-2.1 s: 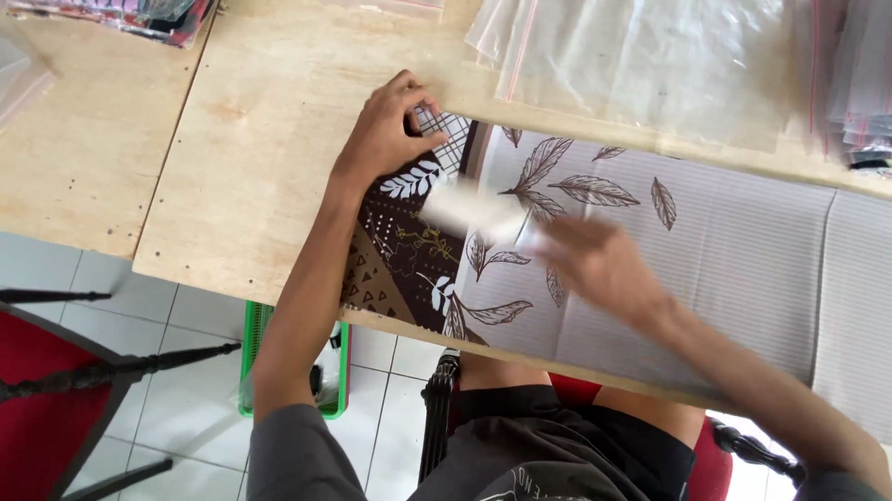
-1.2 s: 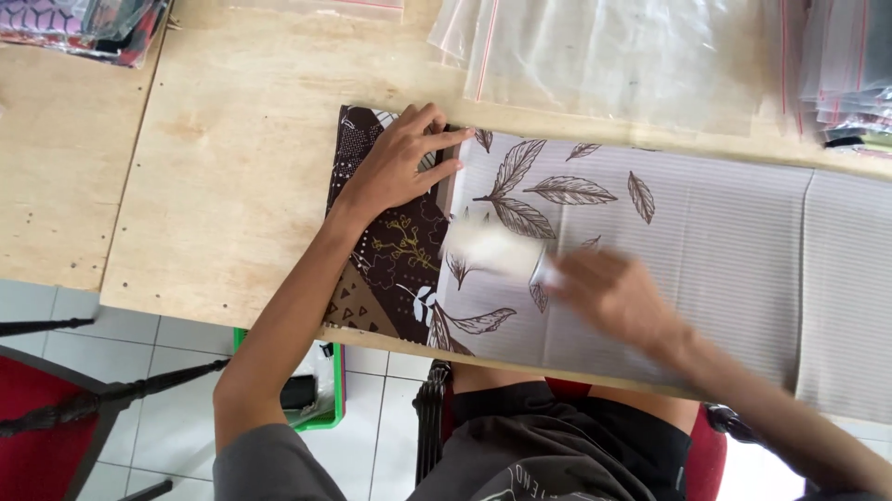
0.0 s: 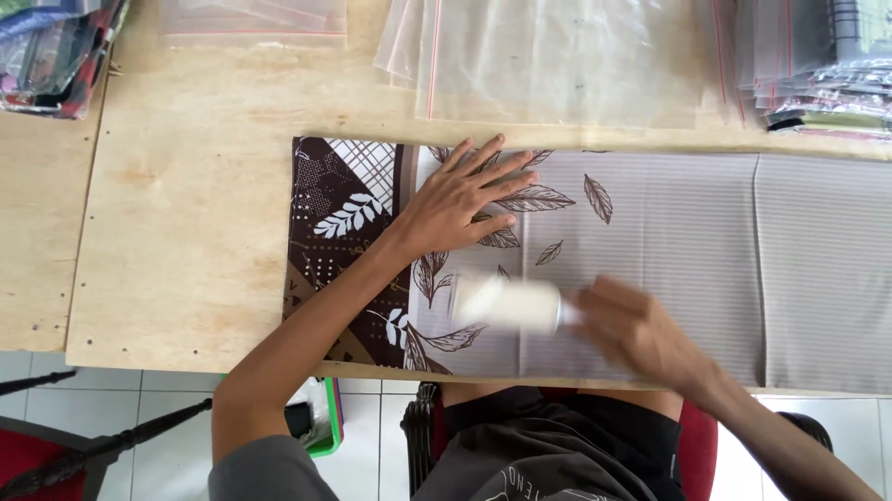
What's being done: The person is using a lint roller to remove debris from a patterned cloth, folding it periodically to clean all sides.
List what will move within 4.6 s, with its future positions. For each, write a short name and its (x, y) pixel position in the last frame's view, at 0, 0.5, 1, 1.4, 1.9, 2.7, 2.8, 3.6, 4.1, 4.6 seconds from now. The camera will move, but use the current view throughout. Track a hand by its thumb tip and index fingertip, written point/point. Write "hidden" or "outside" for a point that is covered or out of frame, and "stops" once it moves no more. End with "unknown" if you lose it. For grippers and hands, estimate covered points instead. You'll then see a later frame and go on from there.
white lint roller: (513, 303) (524, 293) (654, 158) (573, 196) (752, 165) (556, 207) (593, 195) (781, 224) (735, 252) (626, 316)
left hand: (515, 220)/(537, 178) (515, 219)/(524, 160) (501, 199)/(499, 139) (518, 206)/(506, 137) (515, 210)/(500, 135) (520, 210)/(503, 135) (520, 210)/(503, 136) (536, 258)/(537, 163) (547, 287)/(558, 178) (556, 328)/(588, 202)
right hand: (572, 325)/(578, 319) (582, 333)/(592, 315) (658, 229)/(642, 223) (588, 264)/(574, 264) (723, 239)/(705, 226) (572, 283)/(553, 273) (609, 270)/(599, 273) (748, 287)/(734, 273) (714, 329)/(702, 310) (633, 392)/(619, 376)

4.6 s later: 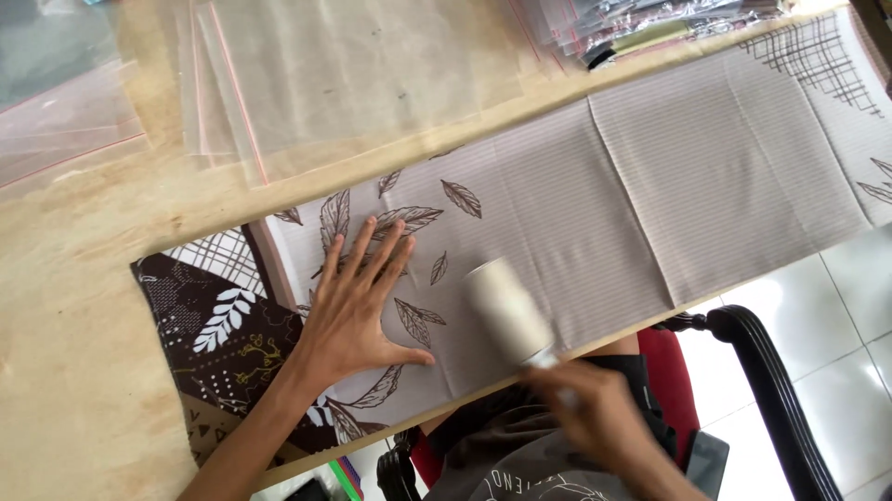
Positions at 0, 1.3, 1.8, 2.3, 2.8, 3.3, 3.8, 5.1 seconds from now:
white lint roller: (513, 316) (535, 313) (494, 342) (480, 348) (600, 285) (413, 242) (500, 190) (133, 304)
left hand: (440, 367)/(413, 236) (435, 376)/(406, 244) (427, 382)/(397, 252) (420, 387)/(389, 258) (418, 388)/(386, 258) (366, 284)/(334, 214) (366, 288)/(336, 218) (369, 486)/(351, 413)
right hand: (544, 389)/(525, 379) (562, 389)/(547, 381) (536, 417)/(516, 416) (508, 422)/(497, 423) (602, 369)/(593, 367) (451, 306)/(440, 303) (519, 266)/(497, 260) (203, 301)/(186, 277)

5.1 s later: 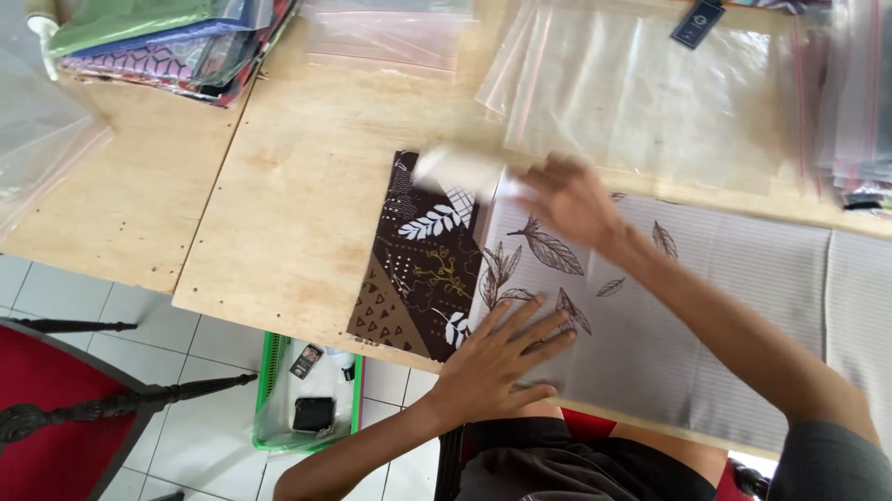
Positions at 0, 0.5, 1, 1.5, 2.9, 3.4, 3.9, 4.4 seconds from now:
white lint roller: (464, 173) (427, 108) (360, 133) (347, 130) (540, 78) (530, 97) (417, 92) (401, 63)
grey and brown leaf-patterned cloth: (697, 323) (697, 323) (697, 323) (666, 315) (717, 354) (754, 373) (719, 356) (713, 365)
left hand: (559, 392)/(576, 333) (544, 393)/(556, 323) (383, 304)/(357, 291) (357, 295)/(350, 303) (563, 381)/(556, 383) (459, 330)/(457, 336) (431, 292)/(423, 276) (353, 330)/(336, 315)
right hand: (507, 197)/(501, 175) (463, 140)/(466, 126) (410, 154)/(407, 147) (402, 155)/(405, 156) (563, 168)/(555, 167) (559, 183)/(552, 184) (479, 159)/(479, 164) (442, 156)/(429, 145)

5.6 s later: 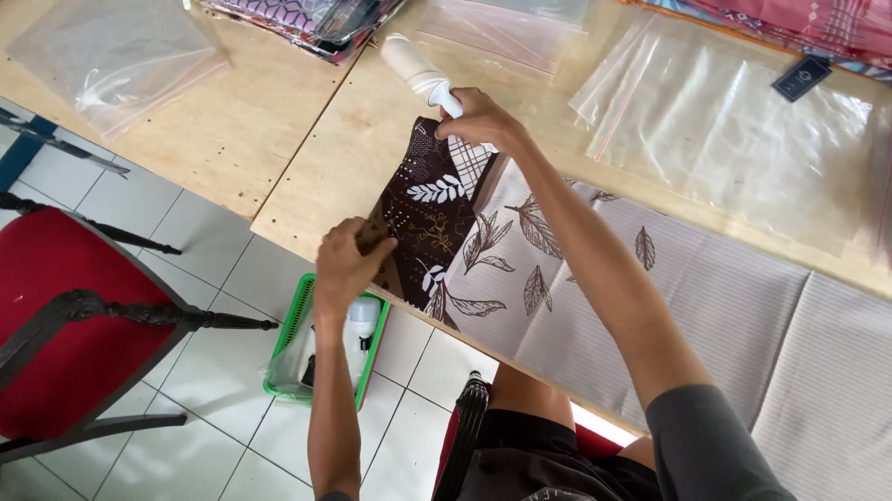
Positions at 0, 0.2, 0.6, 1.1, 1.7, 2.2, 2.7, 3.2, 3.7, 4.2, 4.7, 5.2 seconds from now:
white lint roller: (417, 70) (410, 55) (407, 47) (487, 37) (530, 22) (784, 79) (788, 176) (833, 178) (763, 231) (694, 306) (708, 330) (716, 175)
grey and brown leaf-patterned cloth: (669, 327) (664, 325) (669, 327) (673, 332) (687, 337) (843, 389) (880, 402) outside (891, 410) (870, 404) (879, 413) (886, 418)
left hand: (396, 242)/(377, 243) (404, 249)/(371, 229) (389, 262)/(386, 246) (473, 313)/(480, 305) (415, 267)/(415, 265) (707, 376)/(708, 365) (770, 430)/(769, 432) (717, 439)/(729, 390) (715, 422)/(705, 421) (711, 426)/(699, 428) (693, 444)/(690, 428) (588, 386)/(605, 390)
right hand: (439, 139)/(443, 122) (441, 135)/(440, 116) (434, 131)/(437, 111) (516, 140)/(515, 113) (530, 114)/(530, 97) (764, 161)/(765, 167) (783, 253)/(796, 241) (812, 247)/(829, 246) (751, 304)/(775, 298) (711, 372)/(723, 353) (711, 396)/(734, 380) (710, 239)/(737, 212)

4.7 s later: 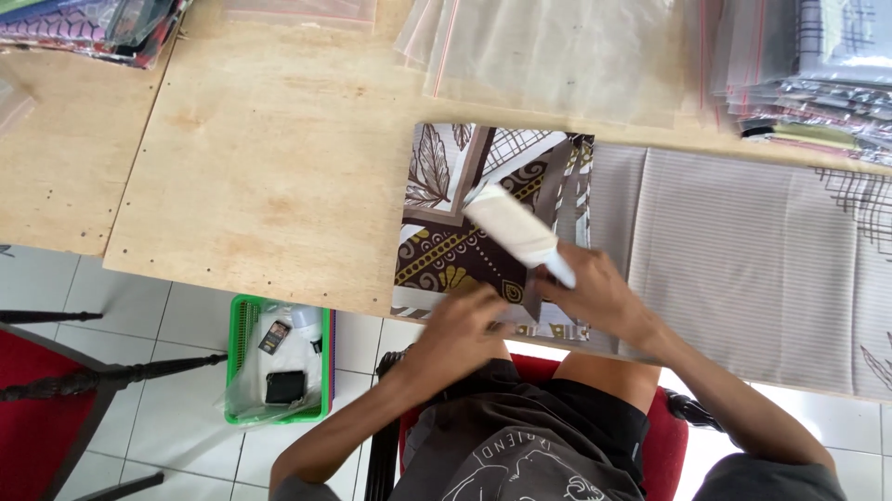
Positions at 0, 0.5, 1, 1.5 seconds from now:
white lint roller: (514, 228) (488, 76) (391, 74) (372, 71)
grey and brown leaf-patterned cloth: (652, 256) (663, 259) (629, 246) (625, 250)
left hand: (515, 336)/(513, 323) (413, 315)/(429, 313) (383, 306)/(395, 299) (372, 301)/(378, 293)
right hand: (530, 288)/(547, 267) (500, 140)/(525, 108) (436, 132)/(445, 120) (415, 123)/(420, 112)

